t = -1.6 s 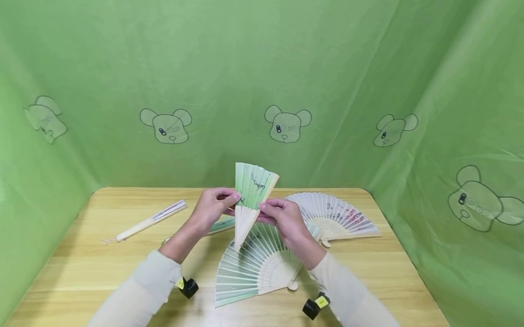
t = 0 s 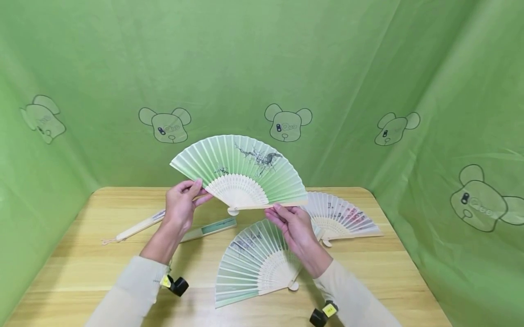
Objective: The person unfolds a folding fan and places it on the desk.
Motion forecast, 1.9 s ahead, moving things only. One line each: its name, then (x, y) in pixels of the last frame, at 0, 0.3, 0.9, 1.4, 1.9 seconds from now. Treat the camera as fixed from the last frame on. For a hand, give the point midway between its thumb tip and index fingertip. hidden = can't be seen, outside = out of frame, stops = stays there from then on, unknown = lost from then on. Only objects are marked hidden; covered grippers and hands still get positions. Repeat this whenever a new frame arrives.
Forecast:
green folding fan with dark branch painting: (241, 173) (240, 169) (246, 170) (253, 172) (254, 173)
left hand: (216, 181) (215, 183) (220, 186) (225, 189) (225, 187)
right hand: (287, 204) (290, 204) (299, 205) stops

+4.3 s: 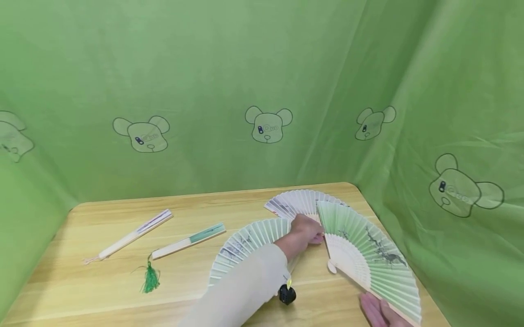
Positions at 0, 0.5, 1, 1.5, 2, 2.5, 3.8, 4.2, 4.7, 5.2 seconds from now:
pale green folding fan with green tassel: (190, 241) (190, 241) (190, 241) (190, 241) (190, 241) hidden (194, 240) (194, 239) (194, 237) (194, 229)
left hand: (334, 229) (329, 223) (313, 216) (292, 218) (270, 222) (245, 220) (209, 238) (207, 239) (205, 238) (207, 228)

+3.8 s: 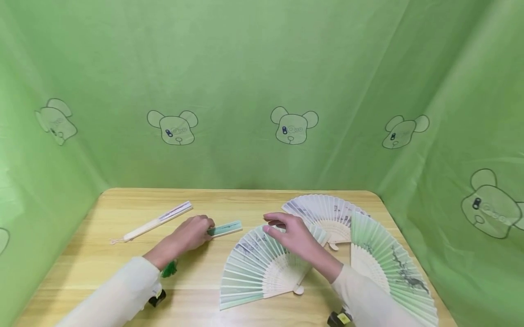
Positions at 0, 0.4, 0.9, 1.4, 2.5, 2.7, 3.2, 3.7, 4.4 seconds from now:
pale green folding fan with green tassel: (212, 233) (212, 232) (212, 230) (213, 223) (226, 214) (226, 213) (228, 212) (227, 215) (228, 207)
left hand: (226, 232) (224, 233) (222, 232) (225, 222) (239, 212) (241, 211) (244, 210) (242, 209) (232, 202)
right hand: (276, 222) (270, 222) (263, 221) (257, 221) (247, 213) (248, 212) (250, 209) (247, 209) (252, 207)

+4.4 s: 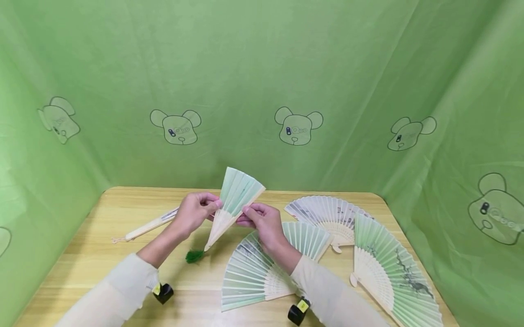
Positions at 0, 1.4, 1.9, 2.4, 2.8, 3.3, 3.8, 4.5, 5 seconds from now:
pale green folding fan with green tassel: (230, 208) (224, 190) (222, 182) (221, 176) (220, 174) (219, 177) (221, 191) (232, 207) (238, 211)
left hand: (235, 202) (210, 194) (204, 195) (201, 194) (199, 192) (199, 199) (201, 218) (213, 227) (221, 228)
right hand: (255, 208) (274, 207) (278, 208) (279, 209) (279, 210) (280, 208) (281, 213) (288, 226) (292, 228)

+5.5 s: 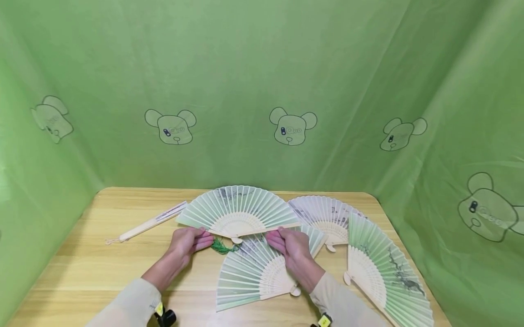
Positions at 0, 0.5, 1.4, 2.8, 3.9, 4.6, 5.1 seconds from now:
left hand: (219, 229) (219, 229) (216, 231) (198, 220) (173, 219) (168, 221) (164, 226)
right hand: (289, 228) (290, 226) (289, 224) (257, 213) (230, 213) (221, 213) (212, 214)

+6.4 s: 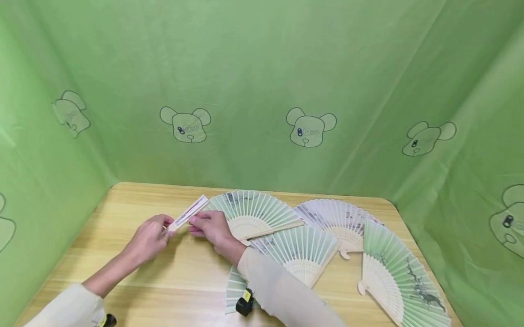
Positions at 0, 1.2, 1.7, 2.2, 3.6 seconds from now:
white folding fan with red blossoms: (173, 227) (179, 227) (179, 225) (180, 219) (170, 196)
left hand: (188, 226) (192, 225) (188, 225) (184, 222) (160, 208)
right hand: (205, 218) (203, 214) (204, 214) (212, 211) (227, 208)

